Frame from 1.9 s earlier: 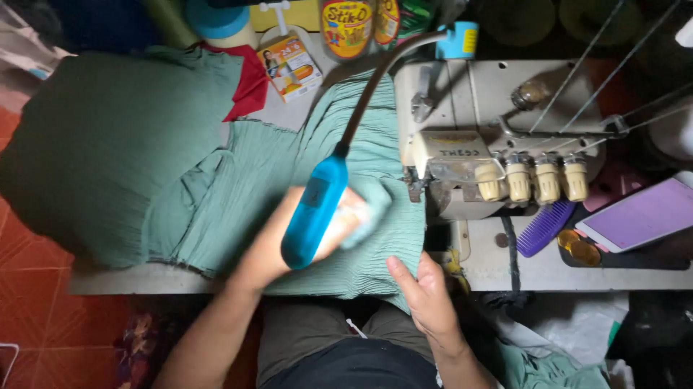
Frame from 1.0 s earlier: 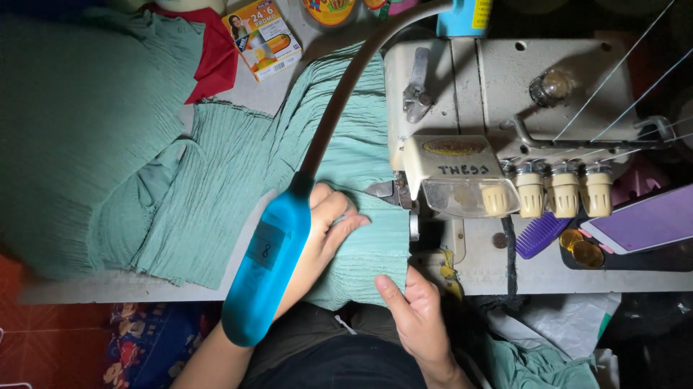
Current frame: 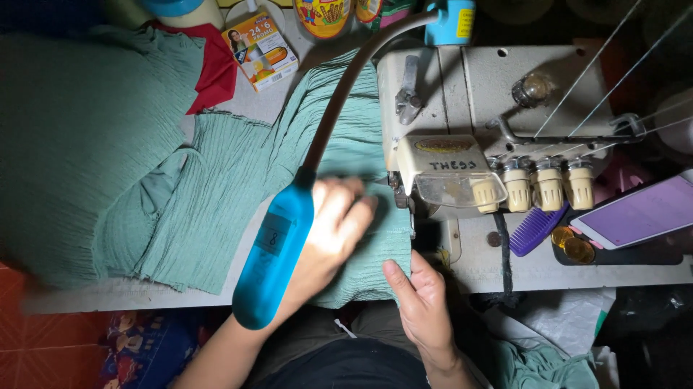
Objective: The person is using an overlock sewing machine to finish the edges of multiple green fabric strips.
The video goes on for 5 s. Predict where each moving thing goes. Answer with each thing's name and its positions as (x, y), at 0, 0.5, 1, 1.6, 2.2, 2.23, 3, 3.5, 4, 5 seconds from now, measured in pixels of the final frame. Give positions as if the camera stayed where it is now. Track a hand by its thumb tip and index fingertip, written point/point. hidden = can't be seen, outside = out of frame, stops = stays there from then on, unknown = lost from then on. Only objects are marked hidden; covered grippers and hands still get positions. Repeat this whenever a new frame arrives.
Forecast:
large green crinkled fabric panel: (368, 251) (361, 253) (341, 218) (357, 250) (345, 185) (346, 183) (331, 144) stops
green fabric strip: (381, 211) (368, 198) (357, 185) hidden hidden hidden hidden hidden hidden hidden
green fabric strip: hidden hidden hidden hidden hidden hidden (204, 197) (236, 201) (365, 301) (359, 250)
left hand: (354, 211)/(371, 197) (379, 215)/(374, 219) (392, 244)/(397, 221) (377, 209)/(379, 174) (367, 104)/(362, 80) (366, 100)/(361, 76) (207, 168)/(193, 170) (239, 199)/(250, 190) (347, 329)/(325, 325) (334, 245)/(306, 192)
right hand: (386, 264)/(380, 238) (388, 265)/(380, 242) (390, 274)/(385, 256) (389, 282)/(398, 255) (388, 264)/(392, 236) (389, 261)/(391, 234) (383, 264)/(386, 235) (373, 297)/(380, 268) (393, 300)/(378, 277) (404, 250)/(395, 242)

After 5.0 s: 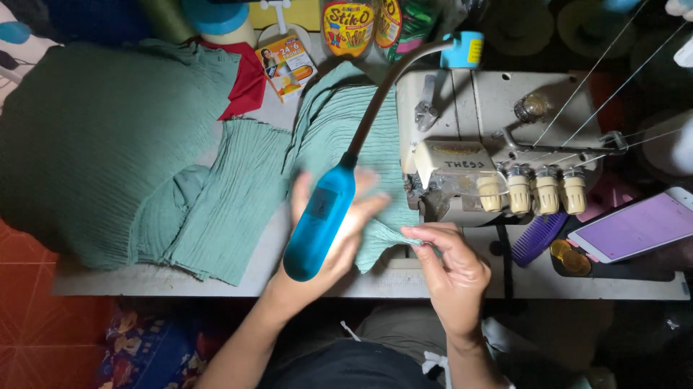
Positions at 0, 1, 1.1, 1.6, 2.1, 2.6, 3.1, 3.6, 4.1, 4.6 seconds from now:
large green crinkled fabric panel: (355, 146) (355, 146) (355, 146) (355, 146) (355, 146) (355, 146) (355, 146) (355, 146) (355, 146) (351, 118)
green fabric strip: (379, 238) (387, 233) (386, 235) (382, 234) (391, 228) (388, 227) (388, 226) (389, 223) (387, 222) (369, 196)
left hand: (358, 233)/(339, 183) (404, 223)/(384, 220) (407, 230)/(383, 222) (406, 225)/(385, 215) (410, 212)/(386, 211) (405, 207)/(388, 211) (398, 218)/(403, 217) (398, 207)/(402, 208) (388, 201)/(401, 203) (399, 198)/(394, 165)
right hand: (418, 242)/(411, 234) (450, 256)/(445, 246) (448, 256)/(443, 246) (448, 254)/(443, 244) (444, 247)/(431, 235) (441, 240)/(412, 229) (443, 237)/(414, 229) (438, 237)/(414, 226) (444, 236)/(415, 225) (443, 230)/(417, 210)

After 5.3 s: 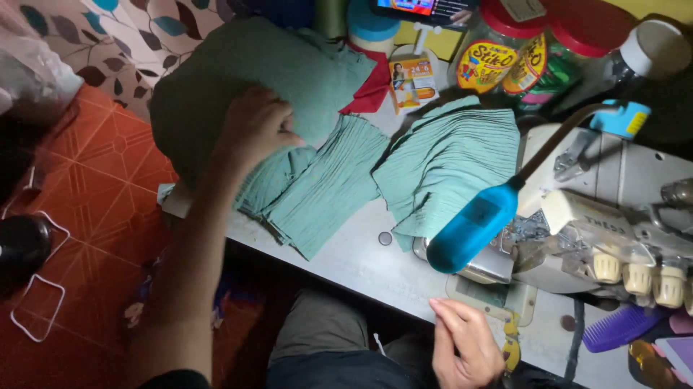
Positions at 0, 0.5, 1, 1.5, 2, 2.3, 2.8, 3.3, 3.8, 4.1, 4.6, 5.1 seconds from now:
large green crinkled fabric panel: (244, 108) (259, 110) (488, 299) (460, 272) (444, 253) (444, 249) (454, 265) (465, 284) (460, 279) (461, 275) stops
green fabric strip: hidden hidden hidden hidden (338, 185) (336, 182) (405, 214) (484, 262) (488, 253) (488, 248) (488, 243) (490, 230)
left hand: (297, 144)/(282, 131) (327, 134)/(311, 129) (464, 315)/(485, 269) (478, 260)/(497, 224) (364, 173)/(356, 166) (356, 145)/(346, 146) (418, 239)/(430, 231) (495, 242)/(474, 246) (496, 238)/(476, 244) (502, 234)/(484, 239) (494, 275)/(488, 256) (500, 249)/(493, 244)
right hand: (439, 308)/(430, 303) (375, 201)/(327, 184) (463, 280)/(459, 251) (442, 322)/(436, 296) (453, 307)/(454, 275) (452, 311)/(453, 280) (462, 304)/(457, 278) (466, 303)/(460, 278) (456, 313)/(449, 290) (466, 306)/(461, 284) (468, 307)/(464, 283) (470, 310)/(466, 281)

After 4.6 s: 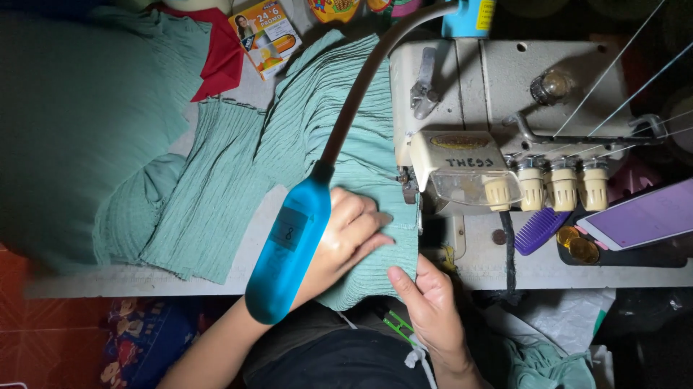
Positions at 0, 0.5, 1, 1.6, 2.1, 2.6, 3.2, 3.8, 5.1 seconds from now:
large green crinkled fabric panel: (366, 249) (366, 243) (352, 227) (365, 230) (360, 182) (337, 155) (332, 147) stops
green fabric strip: (379, 205) (377, 190) (369, 185) hidden hidden hidden hidden hidden hidden
green fabric strip: hidden hidden hidden hidden hidden hidden (219, 195) (334, 285) (403, 270)
left hand: (393, 239)/(382, 221) (392, 208)/(385, 204) (398, 237)/(414, 215) (389, 199)/(388, 148) (379, 106)/(369, 63) (305, 52)/(306, 45) (226, 160)/(214, 168) (301, 295)/(334, 272) (404, 270)/(387, 263)
right hand: (392, 270)/(384, 244) (392, 275)/(384, 244) (389, 280)/(379, 264) (391, 286)/(412, 248) (393, 263)/(401, 230) (404, 248)/(402, 223) (387, 292)/(378, 274) (337, 320)/(324, 311) (425, 264)/(422, 258)

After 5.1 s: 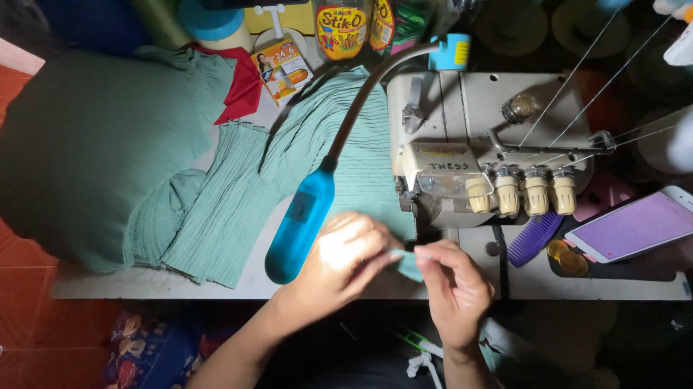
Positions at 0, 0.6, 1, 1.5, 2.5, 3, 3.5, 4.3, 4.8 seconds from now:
large green crinkled fabric panel: (346, 162) (346, 162) (346, 162) (346, 162) (337, 136) (336, 124) (342, 127) stops
green fabric strip: (403, 263) (390, 228) (387, 228) (384, 228) (373, 193) (368, 164) (346, 179) (346, 179) hidden
large green crinkled fabric panel: hidden hidden hidden hidden (113, 159) (113, 159) (113, 149) (307, 319) (335, 273)
left hand: (402, 254)/(388, 250) (395, 211)/(374, 222) (393, 210)/(375, 222) (380, 217)/(393, 216) (379, 208)/(394, 185) (373, 149)/(385, 123) (150, 174)/(125, 182) (226, 327)/(249, 296) (374, 219)/(388, 209)
right hand: (422, 258)/(419, 252) (459, 257)/(451, 247) (430, 239)/(413, 228) (434, 237)/(406, 228) (435, 229)/(406, 211) (412, 257)/(397, 252) (336, 296)/(327, 289) (343, 317)/(327, 318) (367, 316)/(362, 282)

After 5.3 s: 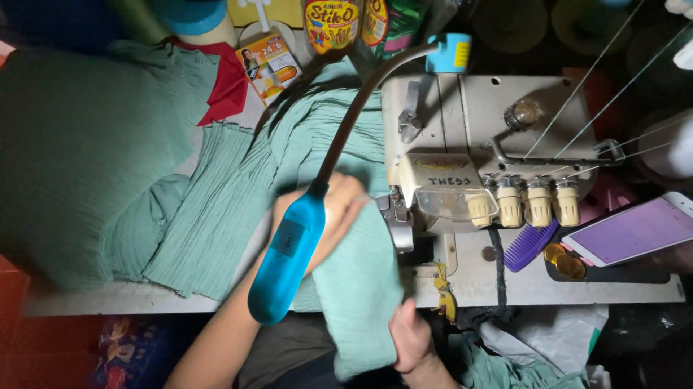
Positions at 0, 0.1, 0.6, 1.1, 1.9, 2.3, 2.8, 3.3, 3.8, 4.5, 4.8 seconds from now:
large green crinkled fabric panel: (352, 276) (353, 263) (360, 245) (362, 245) (359, 247) (366, 267) (365, 263) (366, 262) (368, 257) stops
green fabric strip: hidden hidden hidden (223, 212) (263, 217) (386, 241) (380, 232) (384, 229) (378, 223) (368, 210) (363, 204)
left hand: (363, 196)/(351, 202) (353, 177)/(334, 181) (336, 167)/(318, 166) (230, 164)/(218, 162) (258, 186)/(267, 180) (386, 223)/(367, 228) (384, 223)/(359, 224) (383, 215)/(361, 221) (384, 235)/(374, 221) (361, 219)/(373, 220) (388, 242)/(385, 235)
right hand: (411, 302)/(365, 285) (396, 306)/(365, 310) (384, 285)/(373, 262) (370, 304)/(367, 271) (379, 287)/(375, 252) (378, 291)/(372, 261) (379, 292)/(373, 260) (381, 293)/(377, 259) (382, 293)/(380, 259) (384, 294)/(380, 262) (384, 295)/(382, 267)

